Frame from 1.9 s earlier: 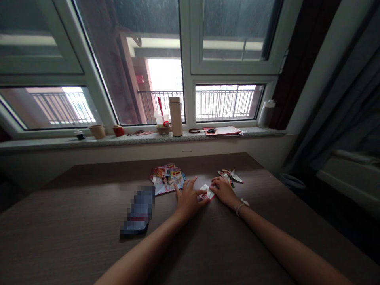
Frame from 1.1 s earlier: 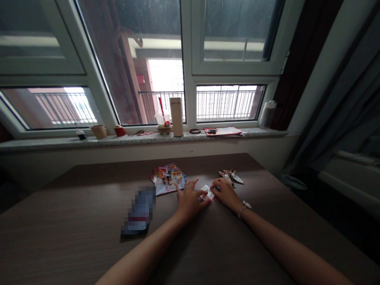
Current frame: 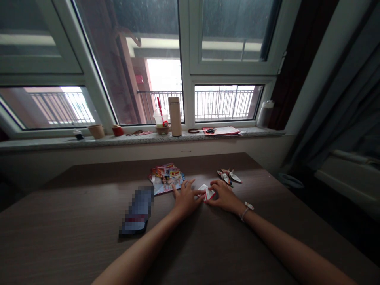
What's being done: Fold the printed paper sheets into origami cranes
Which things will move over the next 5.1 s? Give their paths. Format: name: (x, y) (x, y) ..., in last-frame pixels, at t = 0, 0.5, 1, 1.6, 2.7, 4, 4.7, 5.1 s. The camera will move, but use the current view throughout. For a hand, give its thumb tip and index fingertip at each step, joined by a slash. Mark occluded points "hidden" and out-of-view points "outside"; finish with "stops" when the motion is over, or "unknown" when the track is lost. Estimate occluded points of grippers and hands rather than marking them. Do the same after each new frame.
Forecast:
right hand: (207, 202)/(208, 190) (209, 196)/(209, 191) (208, 196)/(209, 190) (208, 195)/(210, 189) (211, 188)/(208, 187) (208, 191)/(205, 191) stops

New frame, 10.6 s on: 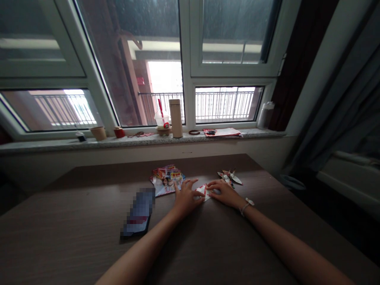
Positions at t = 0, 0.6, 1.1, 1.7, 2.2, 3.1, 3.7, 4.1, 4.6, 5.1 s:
right hand: (209, 194)/(206, 190) (209, 195)/(207, 195) (209, 196)/(207, 196) (209, 192)/(207, 192) (210, 191)/(208, 191) (213, 187)/(211, 188) (212, 190)/(212, 187) (213, 189)/(209, 190) (213, 189)/(208, 190) (209, 192)/(208, 190)

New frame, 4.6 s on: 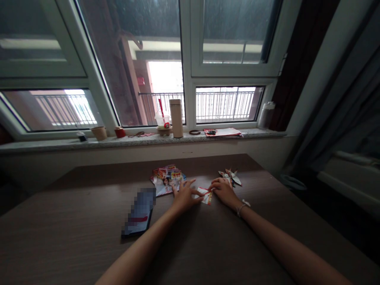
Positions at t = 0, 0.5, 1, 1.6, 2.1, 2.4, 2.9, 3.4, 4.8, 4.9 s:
left hand: (202, 199)/(203, 196) (202, 199)/(203, 196) (203, 199)/(204, 194) (201, 197)/(202, 189) (200, 194)/(197, 192) (198, 190)/(197, 185) (196, 188)/(196, 188) (201, 195)/(198, 187) (204, 204)/(202, 193) (204, 204)/(202, 193)

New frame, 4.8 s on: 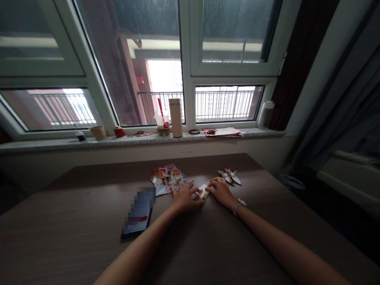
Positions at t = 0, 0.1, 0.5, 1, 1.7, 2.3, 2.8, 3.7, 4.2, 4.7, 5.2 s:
right hand: (206, 188)/(207, 189) (206, 188)/(207, 189) (206, 188)/(207, 189) (206, 188)/(207, 189) (205, 188)/(207, 189) (206, 187)/(208, 187) (207, 186)/(207, 186) (209, 187)/(207, 187) (208, 192)/(207, 188) (206, 197)/(207, 188) (206, 200)/(207, 189)

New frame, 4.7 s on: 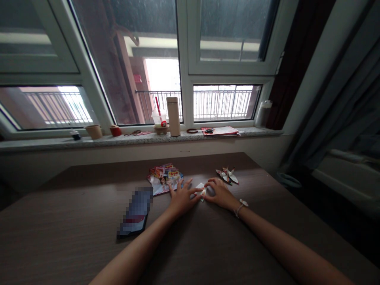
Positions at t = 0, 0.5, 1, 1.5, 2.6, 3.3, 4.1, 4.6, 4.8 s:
right hand: (204, 196)/(204, 187) (203, 199)/(204, 188) (203, 199)/(204, 187) (206, 192)/(207, 187) (204, 192)/(202, 191) (205, 191)/(202, 191) (202, 193)/(203, 195) stops

